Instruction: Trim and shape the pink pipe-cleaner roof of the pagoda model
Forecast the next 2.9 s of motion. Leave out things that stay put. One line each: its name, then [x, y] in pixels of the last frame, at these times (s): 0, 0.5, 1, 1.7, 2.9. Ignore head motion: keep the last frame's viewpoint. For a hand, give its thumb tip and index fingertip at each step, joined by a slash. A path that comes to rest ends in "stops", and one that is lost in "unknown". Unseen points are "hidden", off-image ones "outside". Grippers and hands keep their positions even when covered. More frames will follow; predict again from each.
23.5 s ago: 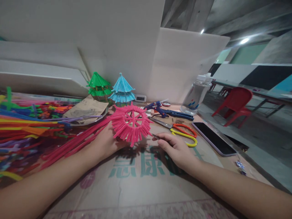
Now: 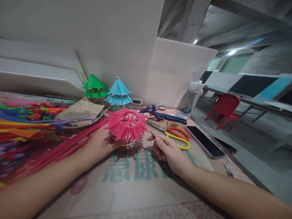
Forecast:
small metal snips: [154, 137] [152, 139] [151, 140] stops
left hand: [128, 138]/[128, 132] [126, 137]/[119, 141] [126, 137]/[124, 135] [125, 138]/[126, 132] [127, 138]/[125, 135]
right hand: [153, 135]/[148, 142] [151, 138]/[146, 143] [150, 140]/[145, 145] [151, 142]/[145, 147] [145, 144]/[143, 148]

